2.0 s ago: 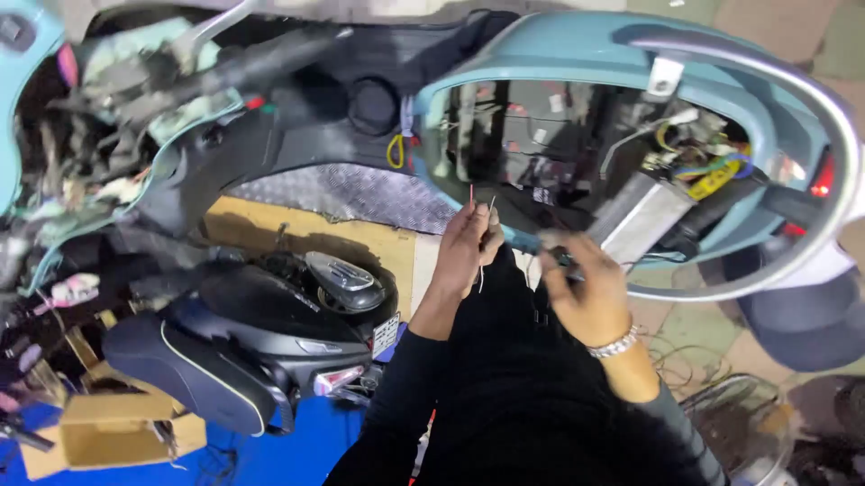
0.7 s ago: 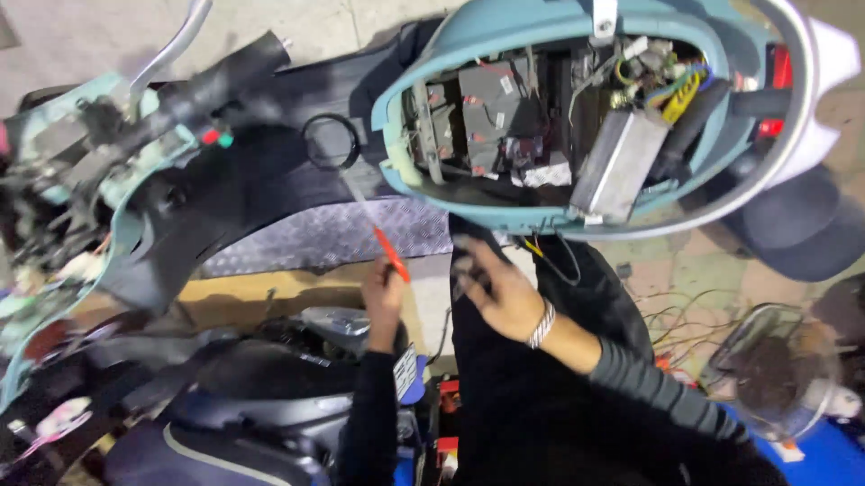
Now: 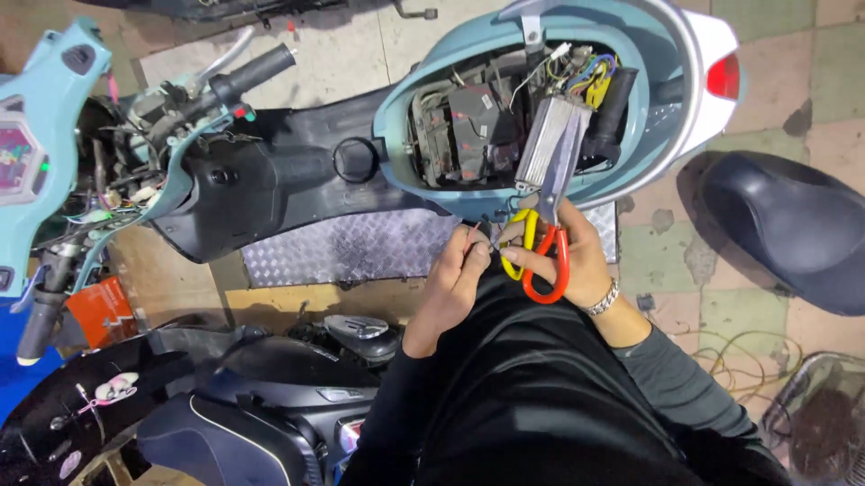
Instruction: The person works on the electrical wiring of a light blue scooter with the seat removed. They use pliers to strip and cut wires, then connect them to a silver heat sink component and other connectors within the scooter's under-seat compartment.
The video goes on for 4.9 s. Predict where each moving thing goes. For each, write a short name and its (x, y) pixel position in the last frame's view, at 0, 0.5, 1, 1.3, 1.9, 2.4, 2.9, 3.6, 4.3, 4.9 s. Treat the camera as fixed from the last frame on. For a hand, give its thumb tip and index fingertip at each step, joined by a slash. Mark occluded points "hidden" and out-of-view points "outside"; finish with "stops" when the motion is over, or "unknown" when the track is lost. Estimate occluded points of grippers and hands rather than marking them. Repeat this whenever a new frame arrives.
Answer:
scissors with red and yellow handles: (547, 209) (522, 263) (520, 257) (525, 254) (527, 248) (532, 245) (541, 251) (662, 299) (715, 350) (764, 339)
thin red, black and white wires: (487, 243) (440, 251) (451, 241) (454, 243) (459, 233) (469, 233) (486, 239) (631, 253) (699, 299) (710, 274)
left hand: (479, 245)/(489, 255) (466, 230)/(464, 229) (476, 223)/(474, 224) (482, 225)/(476, 226) (482, 228)/(484, 225) (484, 230)/(483, 228) (508, 215)/(511, 214) (649, 253)/(649, 253) (718, 296)/(713, 297) (705, 269)/(723, 280)
right hand: (501, 258)/(515, 203) (498, 292)/(515, 237) (501, 266)/(516, 237) (505, 260)/(520, 238) (511, 259)/(524, 235) (519, 256)/(532, 234) (517, 255)/(528, 232) (627, 299)/(654, 278) (674, 343)/(672, 332) (711, 330)/(733, 294)

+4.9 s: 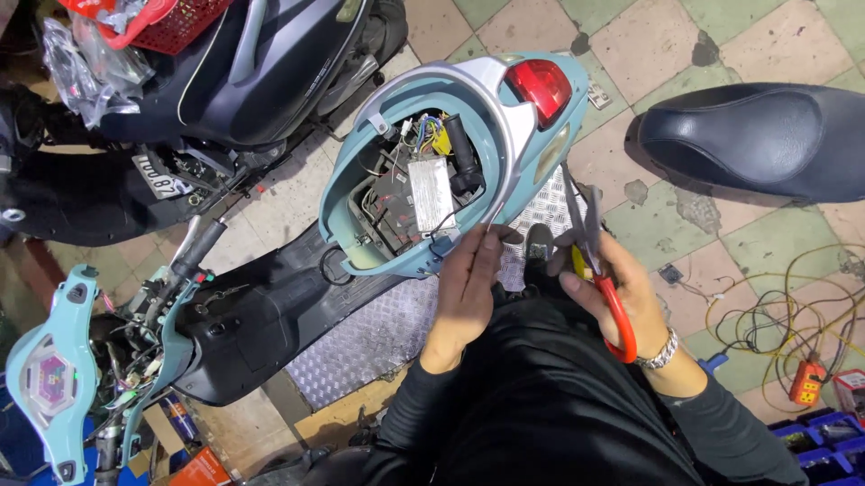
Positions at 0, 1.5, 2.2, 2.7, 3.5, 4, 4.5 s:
scissors with red and yellow handles: (595, 263) (571, 279) (569, 276) (567, 276) (559, 281) (558, 290) (572, 247)
thin red, black and white wires: (497, 238) (498, 248) (507, 249) (509, 252) (500, 269) (497, 277) (477, 262)
left hand: (483, 238)/(519, 234) (485, 231)/(501, 235) (521, 253)/(514, 252) (517, 254)/(513, 252) (511, 270)/(512, 267) (511, 275)/(515, 270) (464, 252)/(475, 248)
right hand: (554, 277)/(557, 235) (553, 296)/(567, 263) (550, 295)/(564, 262) (554, 288)/(564, 263) (544, 292)/(557, 268) (534, 298)/(544, 274) (540, 260)/(556, 215)

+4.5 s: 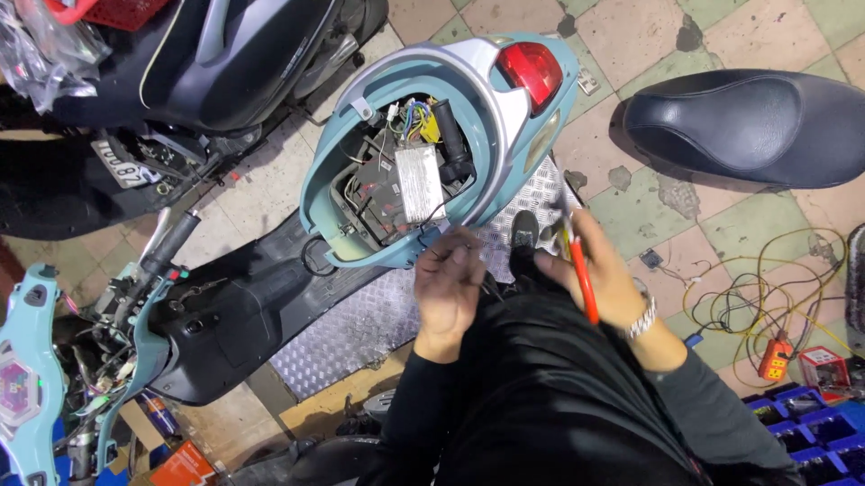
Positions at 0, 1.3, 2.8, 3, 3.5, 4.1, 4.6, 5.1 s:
scissors with red and yellow handles: (572, 243) (508, 109) stops
thin red, black and white wires: (473, 259) (429, 245) (464, 263) (464, 270) (455, 264) (456, 262) (460, 263) (441, 257)
left hand: (459, 249)/(470, 244) (427, 242)/(441, 233) (457, 250)/(459, 248) (447, 252)/(444, 235) (445, 257)/(449, 259) (445, 256)/(452, 251) (451, 255)/(458, 254) (436, 246)/(436, 237)
right hand: (536, 254)/(550, 208) (434, 238)/(426, 226) (466, 266)/(476, 259) (466, 267)/(479, 257) (465, 259)/(461, 253) (471, 262)/(463, 260) (473, 262)/(466, 262) (473, 245)/(474, 255)

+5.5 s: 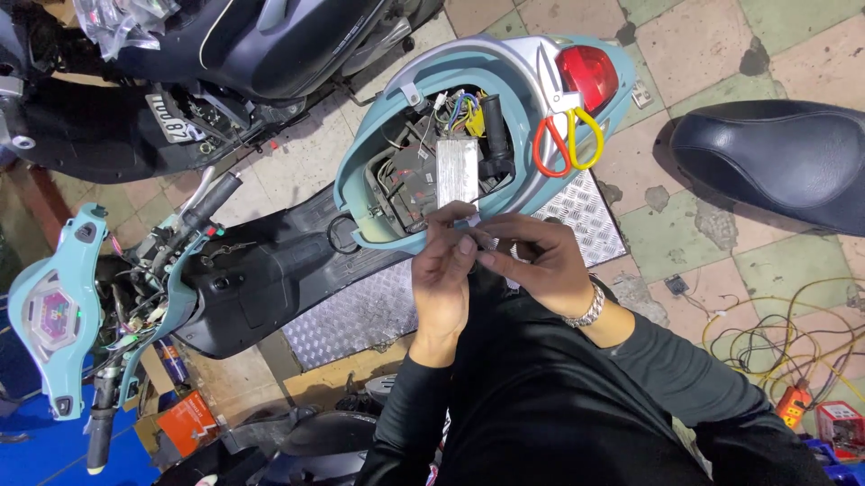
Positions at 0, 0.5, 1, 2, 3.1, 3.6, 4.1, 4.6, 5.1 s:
thin red, black and white wires: (478, 243) (477, 264) (492, 283) (485, 262) (485, 250) (492, 252) (553, 234) (500, 226) (456, 225)
left hand: (467, 239)/(485, 247) (475, 250)/(473, 243) (478, 270)/(479, 266) (476, 254)/(475, 245) (478, 244)/(479, 242) (482, 238)/(488, 238) (548, 261)/(533, 244) (467, 225)/(475, 222) (460, 228)/(461, 216)
right hand: (474, 255)/(474, 238) (477, 267)/(481, 266) (487, 285)/(487, 297) (486, 267)/(492, 263) (496, 255)/(491, 252) (501, 256)/(501, 248) (581, 176)/(571, 181) (553, 226)/(545, 222) (552, 164)/(578, 111)

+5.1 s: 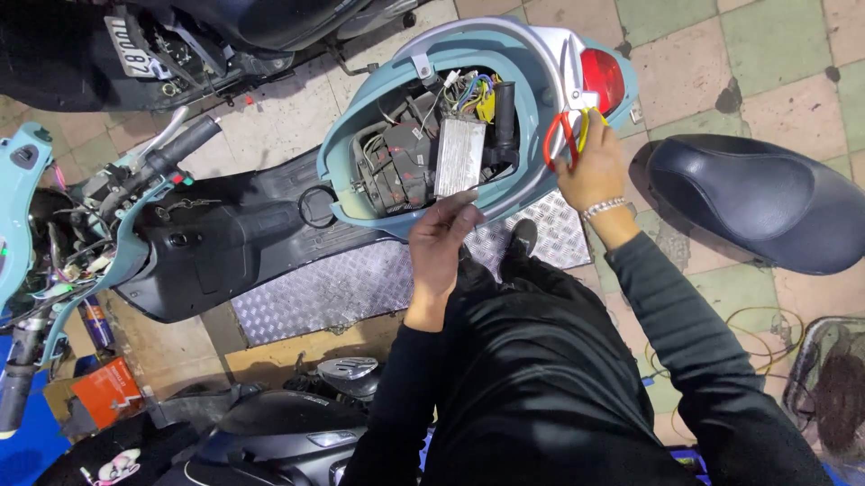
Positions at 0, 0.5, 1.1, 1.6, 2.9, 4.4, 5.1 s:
scissors with red and yellow handles: (576, 108) (588, 171) (558, 246) (565, 251) (566, 265) (550, 272) (548, 276)
thin red, black and white wires: (468, 205) (471, 214) (505, 211) (501, 230) (503, 252) (493, 245) (491, 245)
left hand: (472, 208)/(474, 197) (473, 210)/(475, 197) (530, 223)/(526, 214) (524, 228)/(521, 228) (522, 247)/(526, 238) (520, 229)/(509, 231) (503, 219)/(503, 220)
right hand: (558, 161)/(593, 111) (553, 201)/(570, 164) (529, 270)/(551, 238) (541, 267)/(560, 238) (536, 279)/(547, 248) (534, 291)/(543, 261) (532, 300)/(541, 266)

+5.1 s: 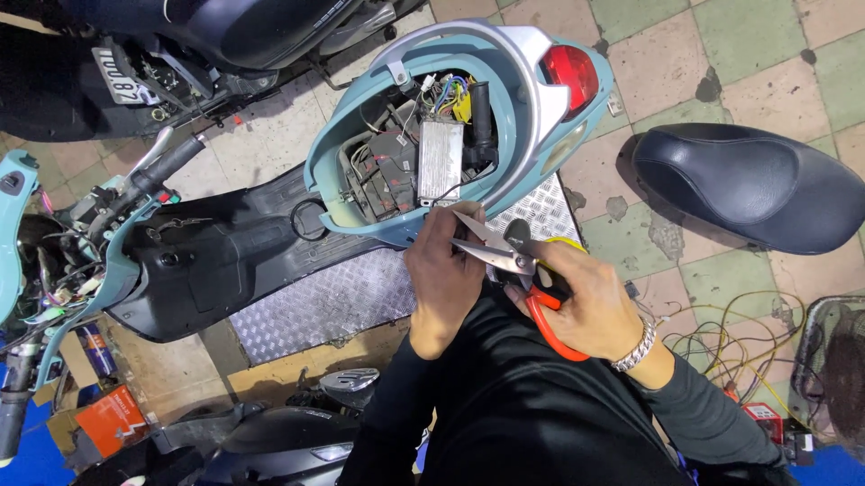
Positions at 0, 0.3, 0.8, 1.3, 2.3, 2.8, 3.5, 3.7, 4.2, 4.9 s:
scissors with red and yellow handles: (524, 265) (523, 265) (558, 251) (551, 251) (551, 254) (550, 255) (542, 259) (540, 255) (545, 262) (537, 264)
thin red, black and white wires: (466, 238) (467, 238) (485, 226) (487, 224) (477, 237) (474, 244) (493, 231) (496, 232) (485, 224) (478, 250)
left hand: (476, 211)/(477, 212) (477, 213)/(478, 213) (385, 233)/(376, 236) (502, 226)/(498, 221) (498, 233)/(504, 225) (498, 246)/(500, 239) (498, 222)/(502, 228) (497, 225)/(497, 225) (480, 215)/(494, 222) (477, 222)/(485, 234)
right hand: (513, 290)/(519, 256) (513, 289)/(517, 258) (532, 267)/(553, 232) (531, 269)/(547, 239) (539, 265)/(551, 241) (537, 267)/(551, 241) (520, 275)/(525, 263) (518, 284)/(514, 266) (519, 281)/(523, 248) (514, 273)/(518, 265)

